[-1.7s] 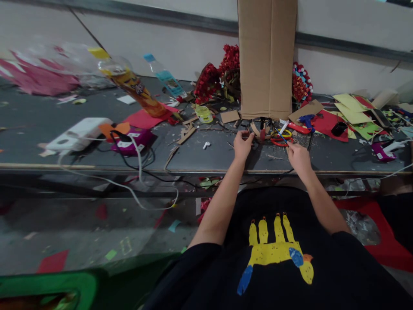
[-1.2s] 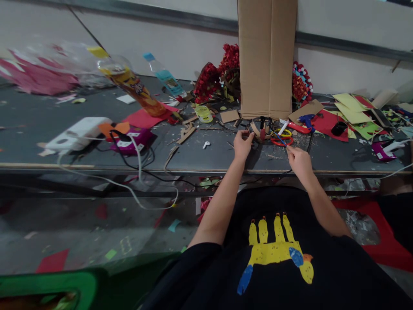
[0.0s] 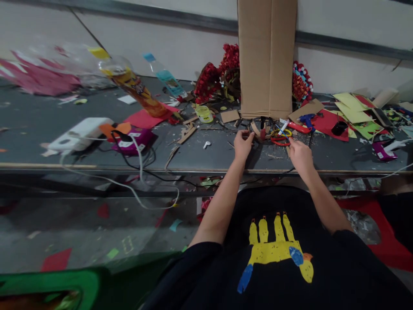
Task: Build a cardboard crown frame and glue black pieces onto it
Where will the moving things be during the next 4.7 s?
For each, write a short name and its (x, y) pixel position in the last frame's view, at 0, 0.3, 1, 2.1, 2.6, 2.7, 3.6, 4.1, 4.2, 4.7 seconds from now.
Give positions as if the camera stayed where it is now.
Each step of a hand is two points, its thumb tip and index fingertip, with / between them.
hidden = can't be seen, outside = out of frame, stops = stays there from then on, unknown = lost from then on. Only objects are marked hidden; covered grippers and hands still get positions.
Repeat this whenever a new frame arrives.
right hand: (293, 146)/(288, 138) (290, 145)/(285, 138) (292, 145)/(287, 137) (293, 144)/(288, 137) (294, 154)/(287, 146) (297, 152)/(290, 143) stops

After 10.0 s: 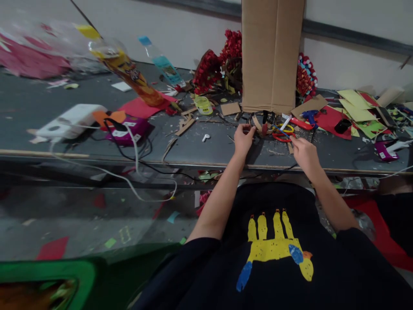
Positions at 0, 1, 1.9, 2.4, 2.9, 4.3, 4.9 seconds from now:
white wireless earbud: (206, 137) (206, 137) (206, 137) (206, 137) (206, 137) (210, 132) (281, 179)
thin dark stick: (286, 134) (284, 129) (287, 134) (281, 141) (281, 138) (289, 124) (290, 123)
left hand: (255, 128)/(251, 127) (254, 128)/(251, 127) (254, 128)/(251, 127) (254, 128)/(250, 127) (254, 129)/(251, 128) (212, 131)/(209, 128) (279, 182)/(278, 174)
right hand: (295, 145)/(289, 137) (293, 138)/(286, 129) (296, 146)/(289, 137) (293, 154)/(286, 145) (291, 148)/(283, 140) (297, 137)/(294, 133) (297, 137)/(295, 133)

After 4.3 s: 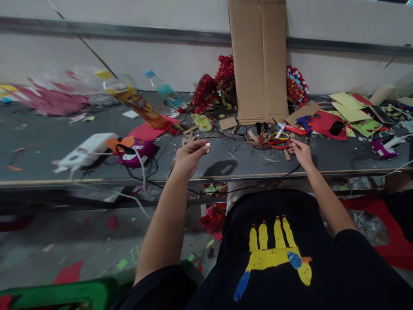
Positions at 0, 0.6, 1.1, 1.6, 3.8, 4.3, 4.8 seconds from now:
white wireless earbud: (208, 147) (268, 186) (278, 215) (285, 224) hidden hidden hidden
left hand: (210, 146)/(208, 143) (268, 189)/(268, 181) (276, 215)/(280, 206) (285, 232)/(288, 220) unknown

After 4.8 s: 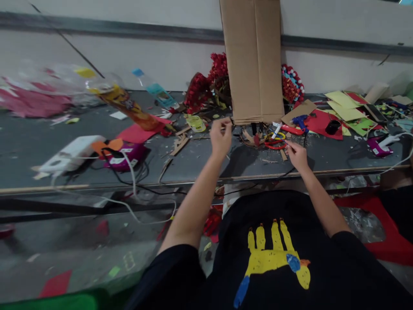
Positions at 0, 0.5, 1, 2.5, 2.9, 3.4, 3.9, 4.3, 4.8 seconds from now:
left hand: (230, 125)/(229, 122) (241, 136)/(241, 130) (242, 136)/(243, 134) stops
right hand: (288, 146)/(283, 141) (285, 149)/(280, 143) (291, 145)/(284, 139) (297, 146)/(289, 140) (297, 145)/(288, 138) (295, 146)/(287, 139) (292, 140)/(284, 134) (290, 141)/(283, 136) (293, 142)/(286, 137)

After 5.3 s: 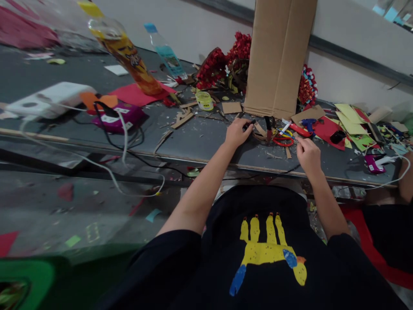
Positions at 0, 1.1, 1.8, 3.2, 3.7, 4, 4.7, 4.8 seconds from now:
thin dark stick: (291, 133) (293, 138) (293, 139) (299, 144) (299, 141) (299, 143) stops
left hand: (252, 125)/(252, 124) (252, 125)/(251, 124) (252, 126)/(251, 124) (247, 127)/(247, 124) (246, 146)/(252, 132) (235, 125)/(245, 136) (239, 126)/(241, 140) (243, 131)/(246, 138)
right hand: (301, 144)/(294, 138) (302, 148)/(295, 140) (302, 148)/(294, 140) (305, 152)/(299, 146) stops

